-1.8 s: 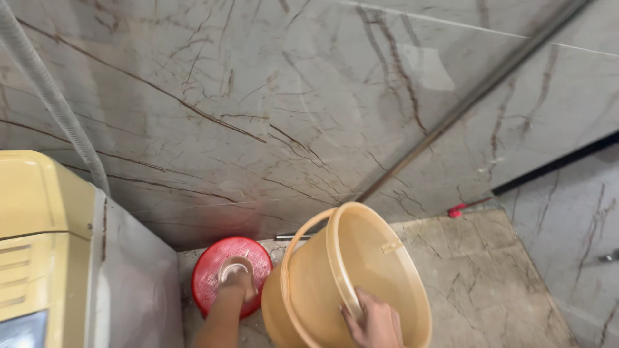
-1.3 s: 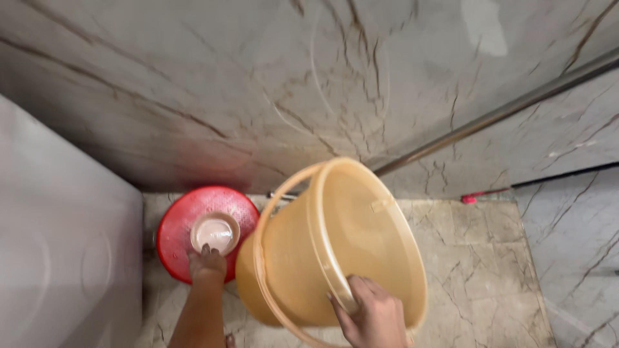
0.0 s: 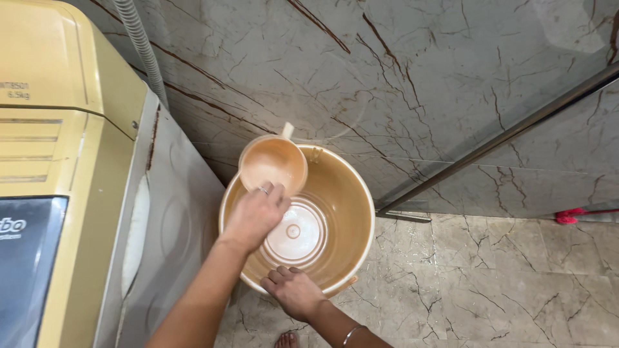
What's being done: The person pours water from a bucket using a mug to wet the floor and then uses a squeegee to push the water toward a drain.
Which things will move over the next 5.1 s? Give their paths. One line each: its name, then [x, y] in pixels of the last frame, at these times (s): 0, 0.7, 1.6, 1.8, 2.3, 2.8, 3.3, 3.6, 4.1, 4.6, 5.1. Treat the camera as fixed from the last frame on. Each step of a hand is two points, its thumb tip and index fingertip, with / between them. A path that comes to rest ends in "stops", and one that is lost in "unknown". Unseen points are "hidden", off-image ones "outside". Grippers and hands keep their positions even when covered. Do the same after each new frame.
beige plastic bucket: [300, 220] [264, 212] [314, 212] [314, 212] hidden hidden hidden hidden hidden hidden hidden
small beige plastic mug: [273, 166] [241, 212] hidden hidden hidden hidden hidden hidden hidden hidden hidden
long steel floor squeegee: [493, 143] [493, 143] [493, 143] [493, 143] [561, 95] outside outside outside outside outside outside
left hand: [273, 213]/[278, 205] [243, 230]/[249, 225] [456, 97]/[461, 74] [576, 17]/outside outside outside unknown
right hand: [277, 295]/[268, 283] [275, 306]/[271, 283] [452, 155]/[475, 145] [531, 76]/[573, 55] [528, 48]/[566, 21] outside outside unknown

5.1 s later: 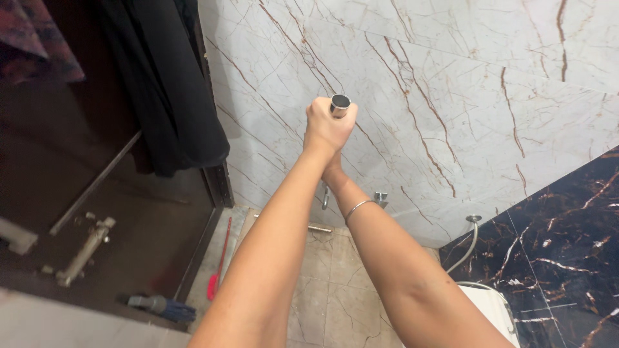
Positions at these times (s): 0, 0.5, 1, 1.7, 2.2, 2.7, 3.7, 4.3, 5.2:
long steel floor squeegee: [329, 155] [328, 259] [320, 266] [290, 165] [272, 160] [261, 146] [235, 150] [236, 154] [235, 161]
red long-handled brush: [221, 263] [221, 263] [221, 263] [221, 263] [221, 263] [216, 200] [210, 207] [207, 181] [195, 171]
left hand: [351, 106]/[339, 123] [368, 126]/[351, 149] [366, 138]/[344, 145] [280, 189]/[275, 197] [258, 195]/[255, 197] [221, 206]/[218, 201] [211, 200]/[204, 194] [205, 176]/[201, 176] [201, 175]/[182, 163]
right hand: [308, 134]/[312, 127] [303, 168]/[307, 164] [298, 183]/[303, 197] [277, 186]/[285, 192] [263, 176]/[269, 178] [255, 141]/[260, 148] [227, 154]/[234, 150] [226, 154]/[227, 157] [224, 160]/[223, 156]

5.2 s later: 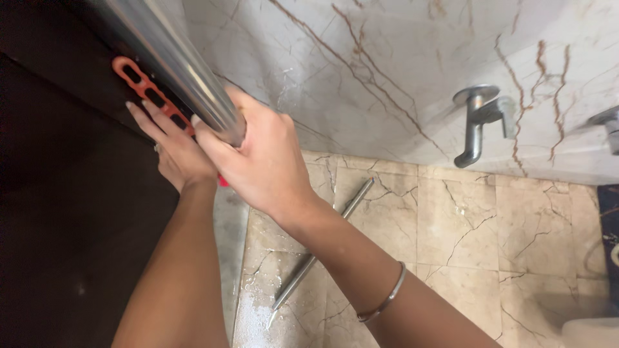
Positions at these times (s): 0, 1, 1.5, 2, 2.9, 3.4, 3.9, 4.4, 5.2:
long steel floor squeegee: [232, 130] [512, 165] [548, 304] [473, 346] hidden hidden outside outside hidden
red long-handled brush: [174, 116] [237, 122] stops
left hand: [192, 122]/[142, 96] [439, 220]/[409, 196] [544, 282]/[569, 228] [463, 307]/[436, 278] outside outside outside outside unknown

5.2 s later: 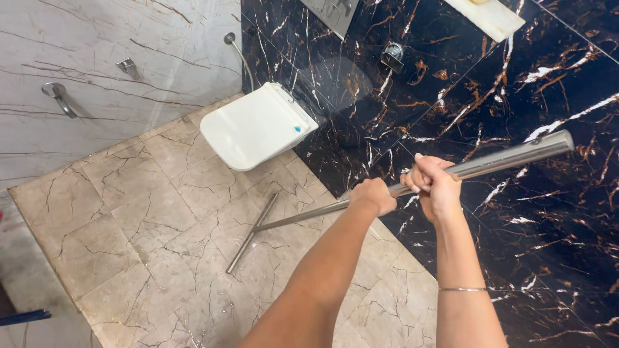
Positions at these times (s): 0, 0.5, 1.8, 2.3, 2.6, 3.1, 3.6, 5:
long steel floor squeegee: [392, 191] [285, 141] [85, 169] [253, 161] [366, 181] [315, 146] [173, 64] outside
left hand: [389, 202]/[380, 194] [292, 161]/[279, 152] [106, 174]/[95, 173] [255, 168]/[249, 166] [360, 187]/[350, 182] [318, 167]/[309, 168] [201, 101]/[204, 94] outside
right hand: [418, 155]/[432, 180] [287, 97]/[304, 122] [56, 141]/[75, 167] [254, 125]/[264, 145] [375, 139]/[395, 162] [326, 68]/[336, 111] outside outside

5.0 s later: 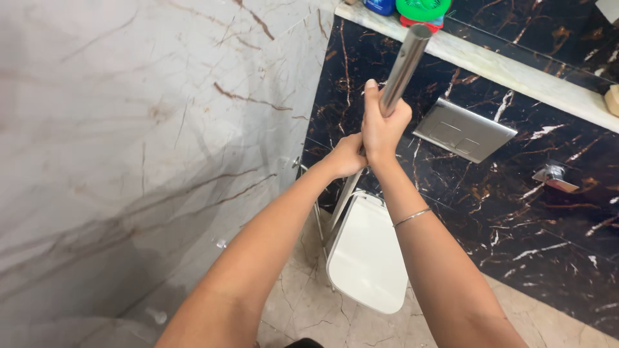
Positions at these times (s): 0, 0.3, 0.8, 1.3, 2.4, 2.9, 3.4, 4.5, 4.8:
long steel floor squeegee: [366, 153] [351, 150] [336, 134] [336, 132] [284, 227] [291, 209] [307, 153] [234, 204] [192, 229]
left hand: [373, 159]/[371, 146] [363, 147]/[357, 147] [341, 131]/[336, 133] [346, 137]/[340, 135] [308, 209]/[300, 190] [310, 183]/[306, 180] [317, 151]/[311, 146] [241, 172]/[235, 167] [214, 200]/[216, 197]
right hand: [370, 84]/[372, 113] [347, 86]/[351, 112] [319, 76]/[330, 97] [323, 84]/[337, 104] [255, 205]/[284, 216] [259, 166]/[286, 182] [280, 128]/[301, 140] [190, 187]/[207, 181] [134, 221]/[162, 212]

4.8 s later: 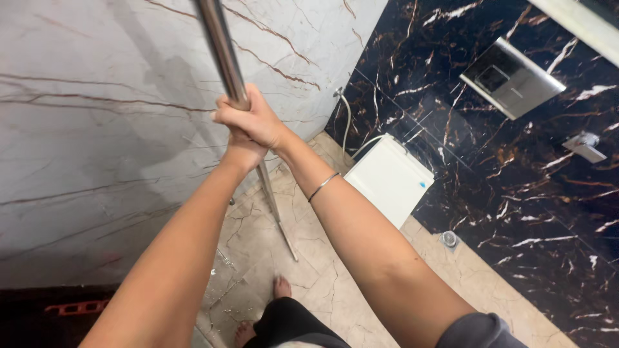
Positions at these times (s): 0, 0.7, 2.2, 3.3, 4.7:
long steel floor squeegee: [251, 140] [332, 127] [376, 111] [313, 164] [336, 79]
left hand: [270, 122]/[271, 121] [343, 122]/[336, 120] [421, 44]/[409, 64] [373, 79]/[351, 105] [353, 12]/[349, 26]
right hand: [213, 113]/[236, 112] [304, 94]/[332, 108] [353, 134]/[360, 144] [290, 185]/[294, 186] [331, 118]/[341, 123]

